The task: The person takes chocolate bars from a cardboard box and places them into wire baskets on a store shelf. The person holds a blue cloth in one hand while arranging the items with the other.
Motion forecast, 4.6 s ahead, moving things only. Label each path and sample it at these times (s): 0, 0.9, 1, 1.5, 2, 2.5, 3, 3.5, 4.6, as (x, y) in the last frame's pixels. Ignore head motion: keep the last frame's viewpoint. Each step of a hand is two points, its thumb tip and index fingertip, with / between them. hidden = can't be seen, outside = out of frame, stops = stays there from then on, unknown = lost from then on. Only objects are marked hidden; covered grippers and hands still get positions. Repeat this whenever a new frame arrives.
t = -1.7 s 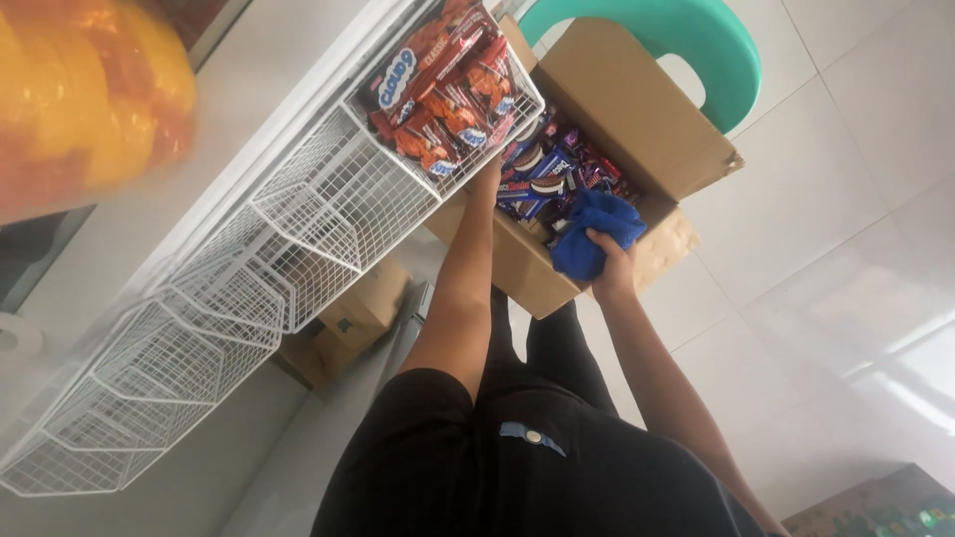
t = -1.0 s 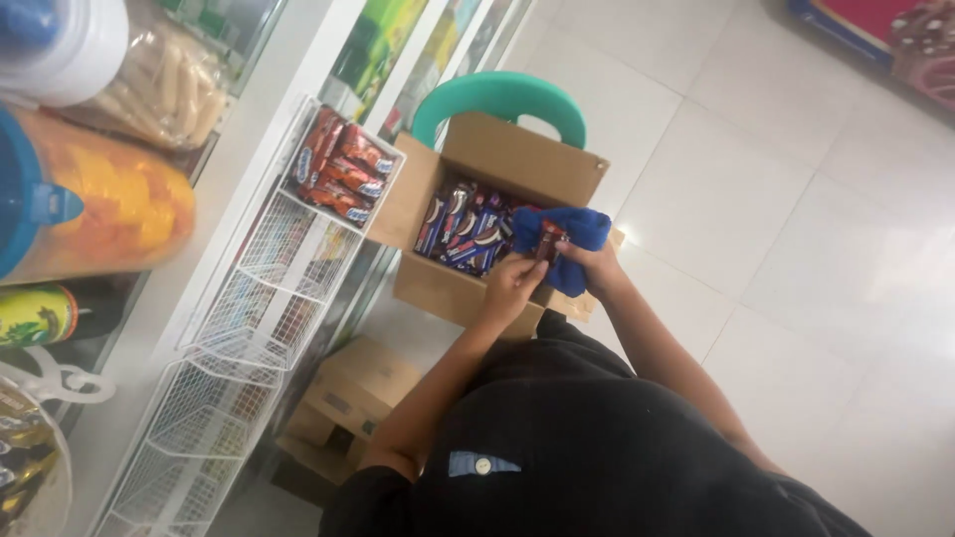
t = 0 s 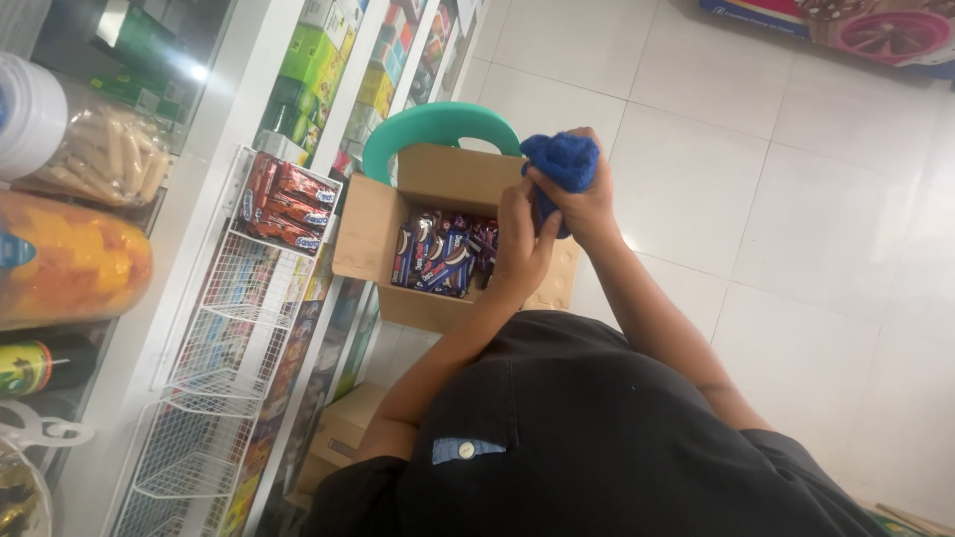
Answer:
blue cloth: (560, 169) (506, 173) (495, 163) (437, 179) (362, 152) (271, 195) (271, 183) (531, 185) (597, 229)
red-brown Cloud 9 chocolate bar: (499, 196) (470, 201) (450, 189) (412, 211) (260, 159) (261, 144) (256, 144) (282, 165) hidden
left hand: (559, 213)/(541, 174) (493, 223)/(476, 208) (450, 233)/(439, 221) (402, 244)/(397, 236) (225, 207)/(212, 203) (233, 200)/(213, 184) (250, 209)/(219, 183) (413, 260)/(418, 247) (516, 304)/(499, 290)
right hand: (523, 174)/(555, 147) (477, 174)/(496, 132) (484, 146)/(491, 138) (421, 172)/(429, 156) (348, 163)/(361, 123) (274, 219)/(246, 176) (266, 208)/(243, 160) (520, 179)/(544, 162) (589, 219)/(611, 212)

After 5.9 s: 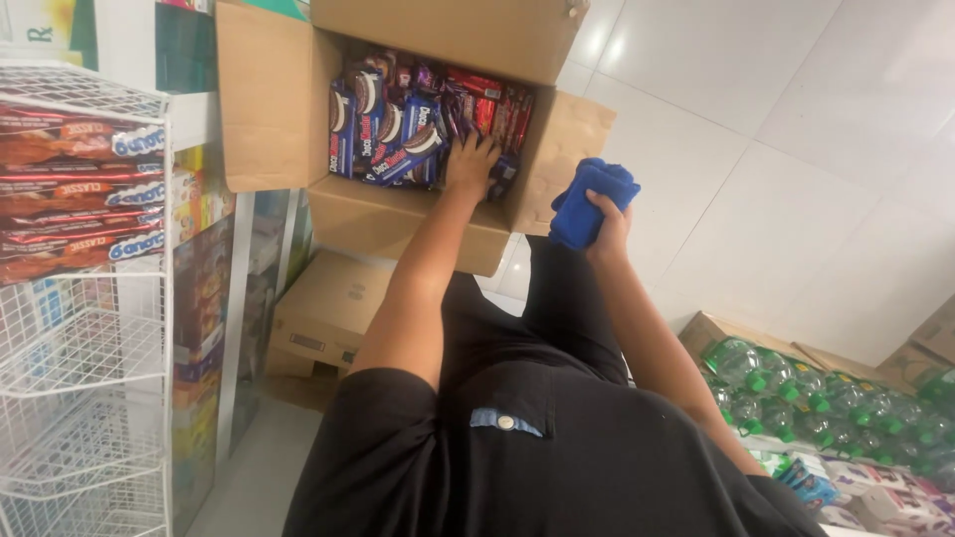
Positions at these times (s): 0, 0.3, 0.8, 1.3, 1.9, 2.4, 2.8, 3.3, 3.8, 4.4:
blue cloth: (592, 201) (592, 201) (596, 197) (596, 195) (597, 196) (590, 187) (552, 176) (559, 174) (567, 171) (576, 160)
bunch of red snack bars: (500, 116) (500, 116) (500, 116) (500, 116) (500, 116) (500, 116) (501, 132) (502, 146) (511, 152) (514, 160)
left hand: (493, 180)/(496, 147) (501, 141)/(495, 138) (493, 166)/(477, 166) (498, 154)/(479, 136) (508, 124)/(450, 114) (488, 137)/(471, 120) (515, 130)/(482, 118) (521, 142)/(494, 123) (534, 151)/(509, 126) (527, 152)/(513, 130)
right hand: (585, 185)/(611, 181) (583, 185)/(608, 179) (586, 178)/(612, 172) (587, 180)/(614, 174) (589, 180)/(616, 173) (584, 172)/(611, 163) (541, 169)/(561, 148) (547, 169)/(571, 148) (556, 164)/(579, 149) (567, 154)/(590, 134)

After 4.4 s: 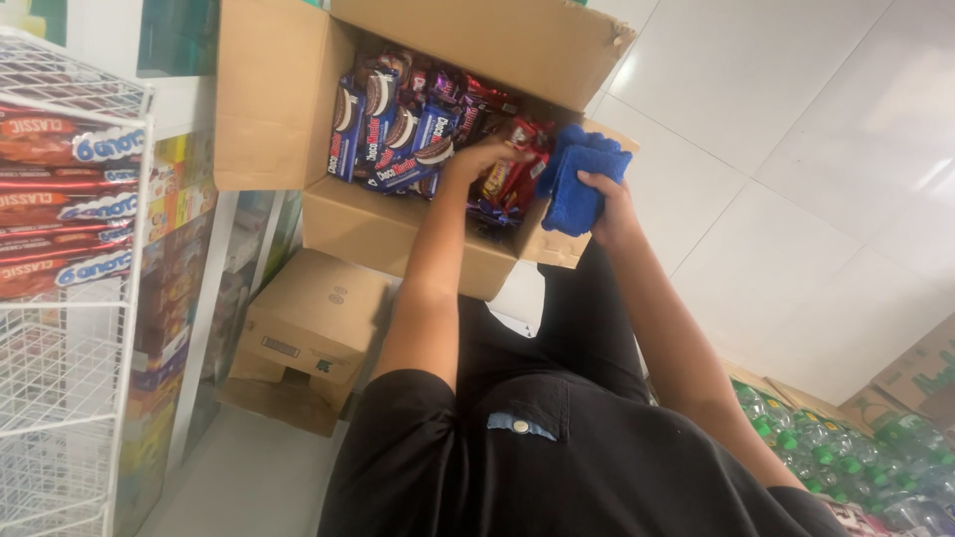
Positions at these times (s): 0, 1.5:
blue cloth: (580, 179) (399, 160)
bunch of red snack bars: (512, 169) (347, 110)
left hand: (527, 162)/(513, 137) (373, 125)/(330, 103)
right hand: (574, 172)/(596, 155) (396, 164)/(391, 105)

